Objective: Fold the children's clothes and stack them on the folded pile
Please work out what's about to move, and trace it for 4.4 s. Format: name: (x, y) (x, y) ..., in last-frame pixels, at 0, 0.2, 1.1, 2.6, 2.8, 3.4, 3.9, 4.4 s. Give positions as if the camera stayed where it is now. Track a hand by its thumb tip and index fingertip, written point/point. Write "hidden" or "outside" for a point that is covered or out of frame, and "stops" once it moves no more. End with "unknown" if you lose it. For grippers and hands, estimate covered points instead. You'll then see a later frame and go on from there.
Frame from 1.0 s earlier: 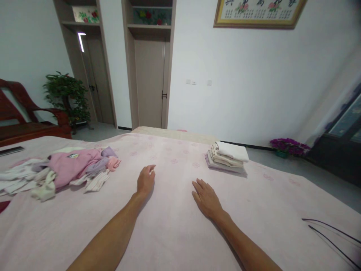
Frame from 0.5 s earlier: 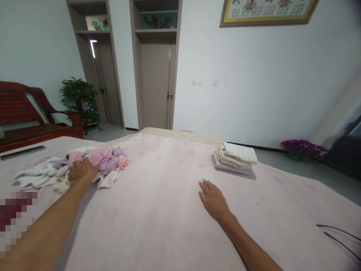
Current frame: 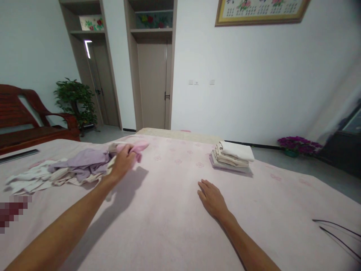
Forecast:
pink child's shirt with cream sleeves: (129, 153) (178, 181) (189, 192) (191, 195) (190, 195) (190, 195) (195, 200) (191, 201)
left hand: (136, 154)/(137, 155) (174, 182)/(174, 183) (165, 186)/(168, 183) (178, 208)/(180, 209) (175, 208)/(178, 212) (171, 213)/(175, 216) (178, 207)/(176, 210) (168, 207)/(172, 208)
right hand: (201, 191)/(199, 183) (209, 185)/(205, 180) (220, 188)/(217, 185) (210, 195)/(205, 196) (207, 193)/(202, 188) (210, 192)/(208, 193) (236, 186)/(234, 183) (223, 186)/(217, 182)

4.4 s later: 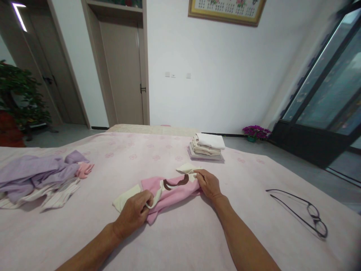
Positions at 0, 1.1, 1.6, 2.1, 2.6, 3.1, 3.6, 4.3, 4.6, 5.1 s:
pink child's shirt with cream sleeves: (168, 196) (171, 178) (162, 204) (160, 205) (161, 204) (160, 206) (159, 201) (161, 197) stops
right hand: (199, 175)/(194, 173) (219, 146)/(227, 148) (194, 147)/(193, 146) unknown

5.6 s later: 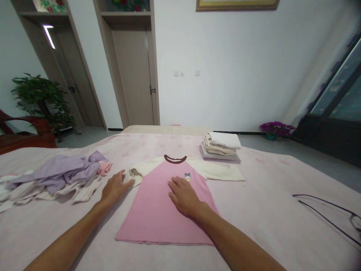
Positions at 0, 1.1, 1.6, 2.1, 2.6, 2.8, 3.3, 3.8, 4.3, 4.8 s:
left hand: (133, 178)/(126, 170) (129, 164)/(131, 161) (126, 160)/(124, 159) (130, 166)/(127, 168) (159, 166)/(158, 161) (158, 166)/(154, 160) (150, 168)/(146, 161) (126, 169)/(121, 167) (163, 181)/(164, 172) (134, 171)/(131, 167)
right hand: (171, 193)/(168, 183) (172, 193)/(169, 185) (172, 193)/(169, 185) (172, 193)/(169, 186) (172, 193)/(169, 185) (172, 193)/(169, 185) (172, 193)/(169, 186) (172, 192)/(169, 185) (172, 192)/(171, 181) (183, 182)/(186, 171)

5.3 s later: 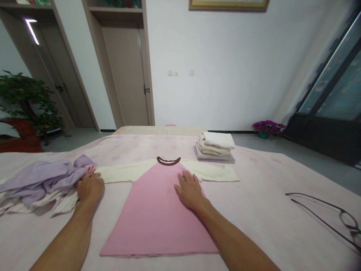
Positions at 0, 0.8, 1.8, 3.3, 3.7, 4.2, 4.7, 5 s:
pink child's shirt with cream sleeves: (163, 204) (164, 204) (164, 203) (174, 201) stops
right hand: (176, 185)/(179, 174) (176, 185)/(178, 175) (166, 175)/(167, 175) (159, 216)/(156, 216) (153, 220)/(153, 220) (149, 229)/(153, 225) (147, 235)/(147, 231) (148, 235)/(148, 231)

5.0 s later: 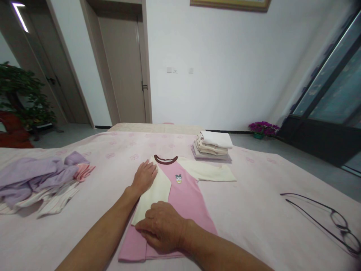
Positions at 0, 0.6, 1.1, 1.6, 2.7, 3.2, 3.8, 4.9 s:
left hand: (156, 171)/(157, 167) (164, 182)/(162, 171) (162, 183)/(162, 174) (160, 190)/(161, 177) stops
right hand: (142, 237)/(142, 233) (142, 236)/(142, 232) (142, 237)/(141, 232) (142, 237)/(140, 231) (204, 171)/(202, 170) (214, 171)/(212, 169) (221, 171)/(222, 169) (217, 171)/(217, 171)

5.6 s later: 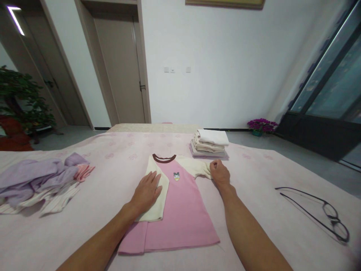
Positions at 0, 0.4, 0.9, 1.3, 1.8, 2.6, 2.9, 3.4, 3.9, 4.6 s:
right hand: (213, 164)/(213, 165) (211, 165)/(209, 166) (210, 162)/(209, 163) (205, 164)/(204, 166) (201, 168)/(202, 167) (206, 166)/(203, 166) stops

